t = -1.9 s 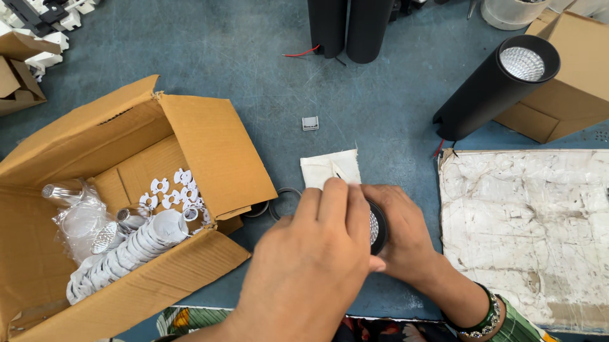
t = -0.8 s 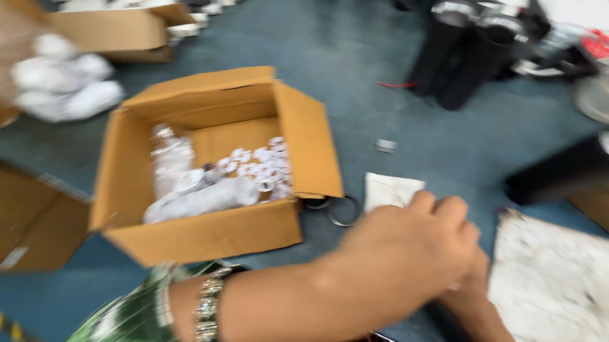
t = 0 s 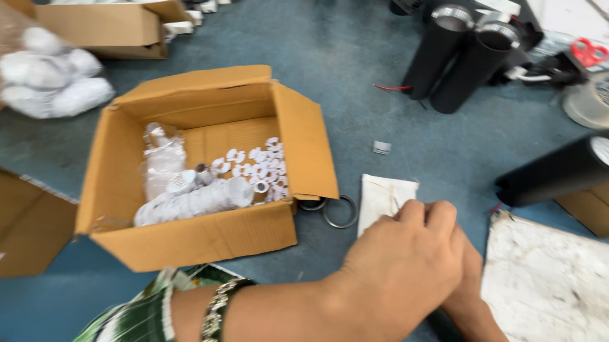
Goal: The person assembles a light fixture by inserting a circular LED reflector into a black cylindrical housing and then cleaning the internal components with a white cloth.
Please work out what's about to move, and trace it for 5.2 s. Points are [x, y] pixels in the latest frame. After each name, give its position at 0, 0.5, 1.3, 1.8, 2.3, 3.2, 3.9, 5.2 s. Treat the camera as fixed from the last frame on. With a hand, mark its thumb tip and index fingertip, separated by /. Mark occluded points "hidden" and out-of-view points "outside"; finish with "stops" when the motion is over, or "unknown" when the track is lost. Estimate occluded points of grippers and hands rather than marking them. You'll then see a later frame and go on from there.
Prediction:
black cylindrical light housing with reflector: [442, 323] [449, 254] [444, 256] [442, 257] [434, 255] [442, 252] [434, 264] [418, 221]
left hand: [423, 266]/[430, 241] [437, 279]/[431, 227] [429, 282]/[446, 254] [432, 285]/[424, 224] [439, 294]/[438, 226] [439, 292]/[436, 220] [427, 287]/[456, 253] [421, 207]/[425, 185]
right hand: [406, 246]/[415, 220] [402, 259]/[432, 214] [401, 258]/[424, 221] [399, 262]/[423, 219] [397, 261]/[420, 218] [404, 252]/[428, 212] [398, 269]/[420, 225] [412, 254]/[418, 188]

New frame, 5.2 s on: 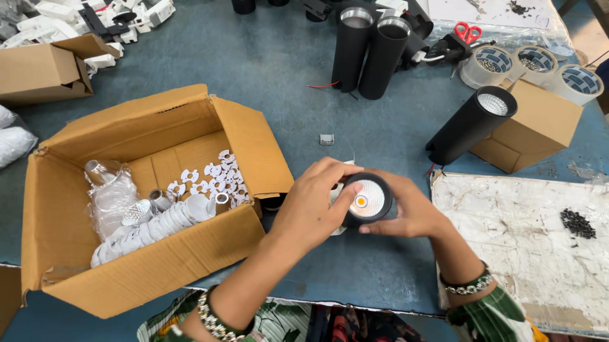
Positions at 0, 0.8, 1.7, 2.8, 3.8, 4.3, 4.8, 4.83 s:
black cylindrical light housing with reflector: [363, 201] [371, 201] [371, 209] [368, 216] [370, 216] stops
left hand: [360, 187]/[360, 168] [368, 179]/[361, 178] [362, 191]/[350, 192] [360, 198]/[350, 197] [356, 204]/[351, 196] [355, 207]/[350, 198] [356, 200]/[348, 196] [355, 201]/[349, 196]
right hand: [364, 233]/[358, 173] [380, 233]/[396, 199] [375, 242]/[389, 219] [374, 246]/[390, 229] [379, 250]/[397, 220] stops

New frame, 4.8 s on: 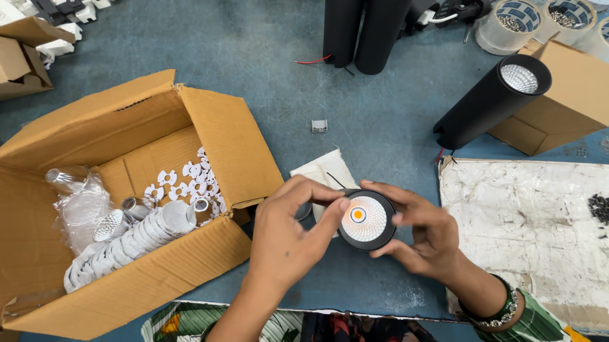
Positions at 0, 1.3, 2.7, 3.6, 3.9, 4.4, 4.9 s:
left hand: [342, 205]/[335, 200] [349, 208]/[338, 206] [346, 213]/[337, 208] [348, 216]/[341, 209] [350, 217]/[341, 214] [351, 214]/[345, 199] [352, 209]/[345, 201]
right hand: [371, 253]/[394, 222] [373, 254]/[390, 231] [373, 253]/[390, 227] [372, 259]/[387, 235] [374, 264]/[384, 243] [375, 253]/[393, 218] [375, 244]/[391, 224]

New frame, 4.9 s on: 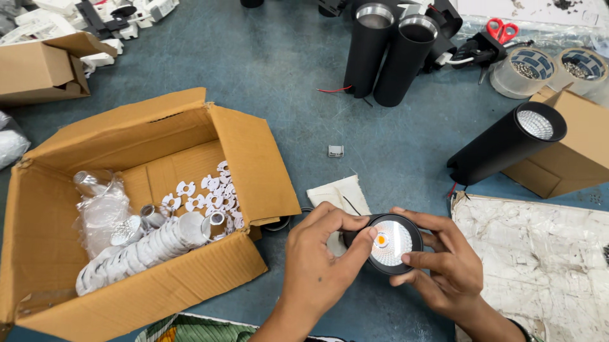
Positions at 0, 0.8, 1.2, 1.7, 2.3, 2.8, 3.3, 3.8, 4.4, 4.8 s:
black cylindrical light housing with reflector: [385, 241] [385, 236] [385, 232] [390, 232] [386, 231] [381, 233] [382, 231] [373, 230] [278, 83] [255, 82]
left hand: [369, 234]/[362, 225] [370, 224]/[362, 218] [371, 218]/[360, 218] [378, 213]/[363, 219] [376, 216]/[365, 213] [373, 213]/[361, 218] [375, 213]/[365, 213] [363, 203]/[358, 205] [343, 259]/[340, 257] [345, 258]/[342, 257]
right hand: [388, 271]/[406, 253] [387, 268]/[405, 244] [384, 267]/[408, 236] [392, 268]/[414, 240] [391, 260]/[414, 223] [382, 269]/[406, 241] [388, 263]/[413, 230] [383, 256]/[405, 233] [291, 64]/[310, 53] [258, 69]/[276, 48]

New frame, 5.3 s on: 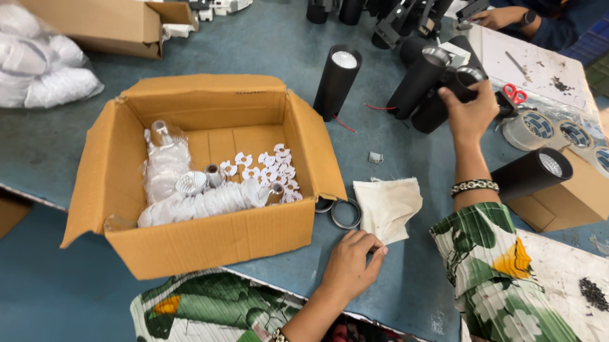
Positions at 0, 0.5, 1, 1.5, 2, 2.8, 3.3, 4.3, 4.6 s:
black cylindrical housing with silver rim: [447, 101] [475, 176] [452, 226] [446, 239] [433, 258] [431, 267] [430, 269] [421, 266] [426, 262]
white cloth: [386, 208] [391, 222] [400, 222] [414, 235] [405, 269] [418, 264] [422, 272] [414, 272] [394, 267]
left hand: [383, 249]/[378, 250] [381, 248]/[377, 243] [406, 258]/[396, 244] [378, 255]/[364, 258] [384, 273]/[389, 264] [461, 326]/[411, 284] [414, 309]/[416, 292] [401, 294]/[421, 284] [362, 274]/[376, 248]
right hand: [440, 94]/[470, 92] [467, 177]/[516, 145] [440, 234]/[457, 197] [427, 253]/[458, 207] [419, 274]/[437, 226] [409, 268]/[422, 235] [405, 276]/[421, 237] [403, 274]/[420, 234] [417, 275]/[427, 229]

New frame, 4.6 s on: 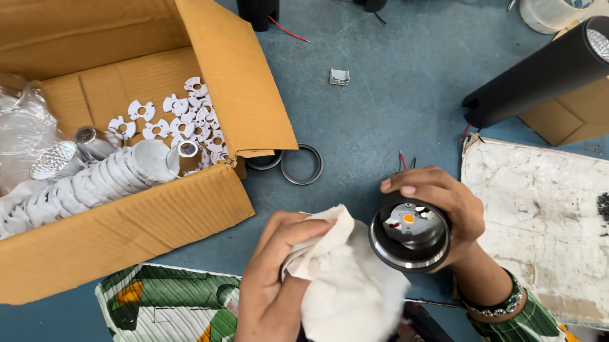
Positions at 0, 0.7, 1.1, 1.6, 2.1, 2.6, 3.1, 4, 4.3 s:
black cylindrical housing with silver rim: [409, 226] [409, 225] [413, 225] [409, 231] [405, 231] [417, 224] [409, 213] [460, 61] [418, 197]
white cloth: [344, 277] [377, 238] [382, 232] [365, 232] [399, 267] [341, 194] [336, 241] [348, 268] [347, 269]
left hand: [317, 261]/[332, 226] [443, 312]/[389, 241] [433, 301]/[397, 242] [378, 251]/[374, 237] [390, 268]/[396, 244] [335, 227]/[345, 202] [323, 256]/[348, 224] [316, 240]/[322, 221] [310, 238]/[319, 217]
right hand: [395, 251]/[408, 185] [379, 245]/[397, 187] [390, 252]/[403, 185] [390, 260]/[396, 192] [376, 258]/[390, 195] [390, 246]/[410, 182] [386, 238]/[403, 177] [427, 121]/[381, 104] [391, 223]/[399, 169]

